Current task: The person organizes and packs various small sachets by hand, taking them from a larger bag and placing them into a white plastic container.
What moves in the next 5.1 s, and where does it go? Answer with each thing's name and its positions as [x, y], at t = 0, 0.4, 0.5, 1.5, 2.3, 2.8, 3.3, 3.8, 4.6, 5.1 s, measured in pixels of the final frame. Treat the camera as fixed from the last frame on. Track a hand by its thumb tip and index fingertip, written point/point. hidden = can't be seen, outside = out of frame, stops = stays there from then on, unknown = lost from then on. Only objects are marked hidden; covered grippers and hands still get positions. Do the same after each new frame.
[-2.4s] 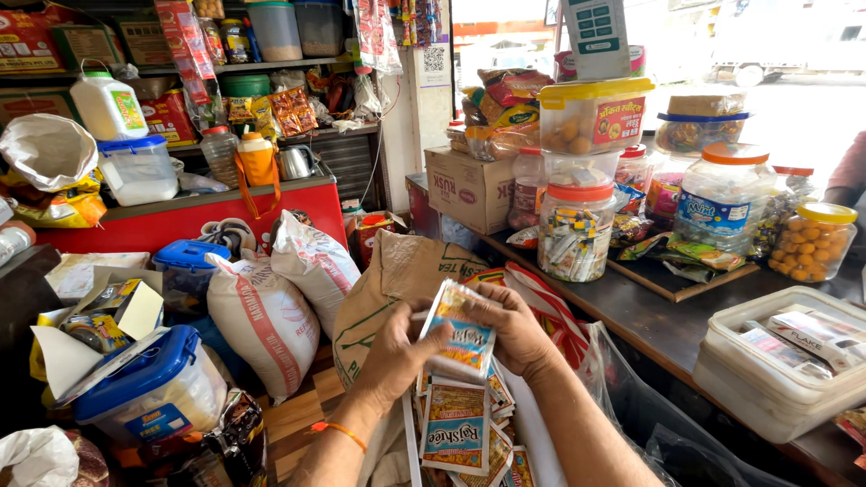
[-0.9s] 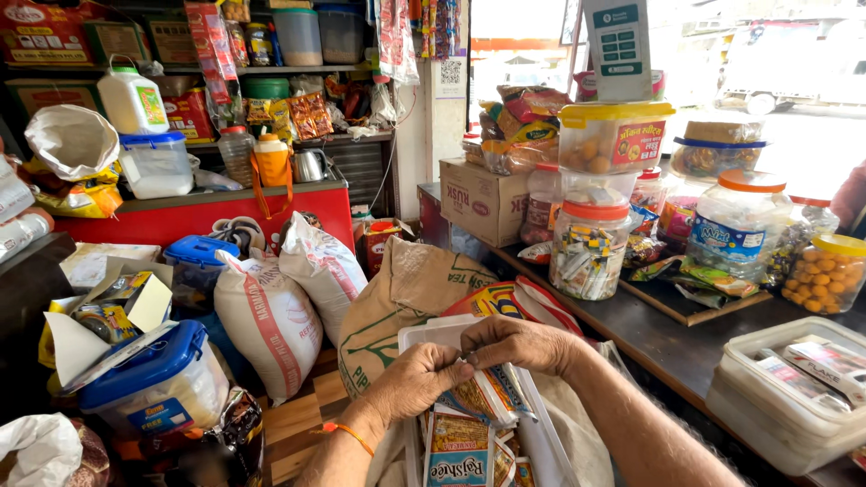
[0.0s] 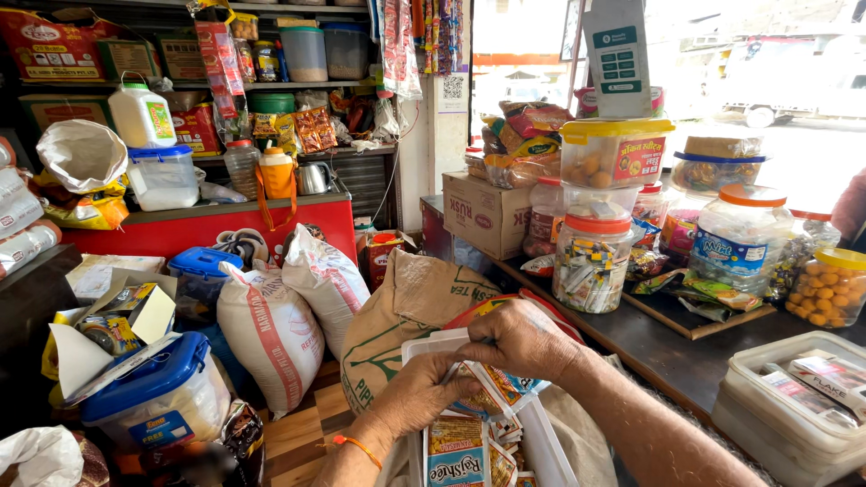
bunch of blue and orange Rajshree sachets: [474, 392] [452, 401] [459, 391] [453, 367] [489, 355] [495, 399] [451, 416] [447, 422] [428, 397] [464, 377]
single Rajshree sachet: [511, 383] [556, 318] [531, 336] hidden hidden hidden hidden hidden hidden hidden
left hand: [481, 391]/[489, 378] [463, 383]/[459, 382] [456, 366]/[462, 367] [445, 348]/[442, 337] [464, 374]/[476, 360] [472, 416]/[474, 401] [462, 400]/[464, 397] [462, 387]/[457, 398] [428, 346]/[435, 361] [409, 357]/[426, 366]
right hand: [465, 358]/[490, 348] [516, 276]/[523, 281] [498, 290]/[512, 298] [455, 360]/[451, 352] [764, 18]/[776, 17] [496, 382]/[489, 367] [486, 387]/[469, 372] [467, 392]/[470, 394] [504, 317]/[502, 330] [476, 337]/[466, 341]

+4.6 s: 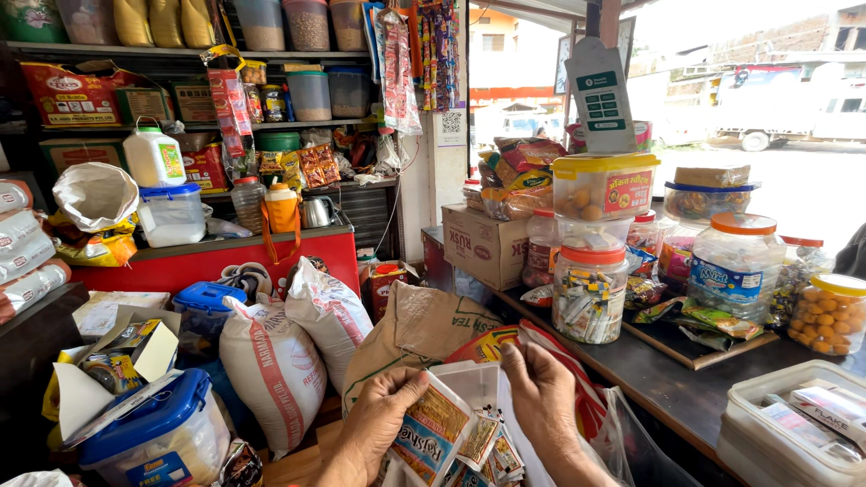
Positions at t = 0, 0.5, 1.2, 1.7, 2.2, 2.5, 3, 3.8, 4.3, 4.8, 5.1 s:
bunch of blue and orange Rajshree sachets: [429, 430] [464, 410] [447, 463] [447, 464] [426, 456] [425, 459] [377, 411] [402, 383] [420, 380] [439, 380] [422, 381]
single Rajshree sachet: hidden hidden [492, 459] [491, 463] [500, 446] [498, 447] [514, 370] [453, 426] hidden hidden hidden
left hand: [429, 379]/[436, 393] [410, 389]/[427, 399] [460, 421]/[446, 433] [454, 414]/[446, 431] [453, 417]/[424, 417] [454, 421]/[427, 424] [363, 365]/[354, 377] [382, 382]/[381, 367] [392, 373]/[397, 362] [418, 368]/[424, 361] [399, 372]/[392, 364]
right hand: [502, 349]/[501, 361] [474, 369]/[465, 373] [455, 423]/[471, 430] [460, 419]/[472, 431] [466, 416]/[489, 413] [467, 419]/[489, 416] [528, 342]/[524, 356] [461, 420]/[466, 406] [480, 373]/[480, 367] [478, 364]/[457, 374] [467, 438]/[458, 412]

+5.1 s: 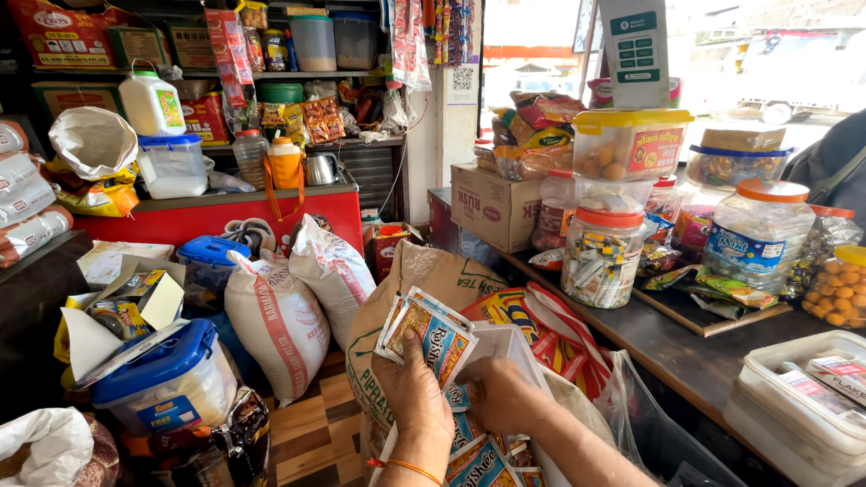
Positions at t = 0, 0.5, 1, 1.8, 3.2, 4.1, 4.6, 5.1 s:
bunch of blue and orange Rajshree sachets: [429, 340] [435, 342] [445, 335] [433, 336] [441, 342] [450, 335] [440, 328] [425, 333]
left hand: [406, 330]/[398, 322] [414, 328]/[418, 317] [426, 323]/[426, 314] [414, 324]/[411, 315] [406, 330]/[422, 323] [428, 321]/[441, 314] [412, 322]/[422, 318] [398, 325]/[407, 319]
right hand: [471, 398]/[463, 373] [497, 342]/[492, 332] [492, 330]/[476, 315] outside/[472, 458] [502, 333]/[509, 329] [483, 341]/[477, 313] [477, 419]/[478, 397] [465, 459]/[453, 416]

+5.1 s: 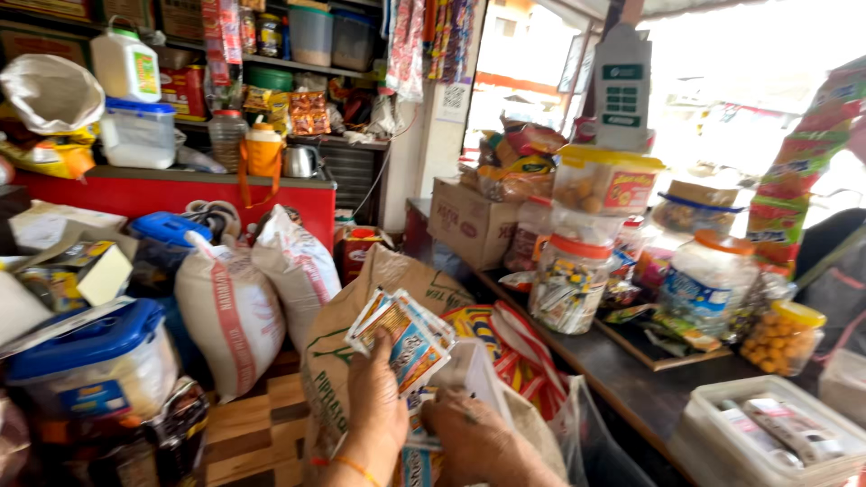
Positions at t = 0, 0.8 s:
bunch of blue and orange Rajshree sachets: [403, 340] [422, 352]
left hand: [378, 330]/[386, 324] [403, 333]/[415, 329]
right hand: [434, 472]/[426, 427] [477, 341]/[474, 327]

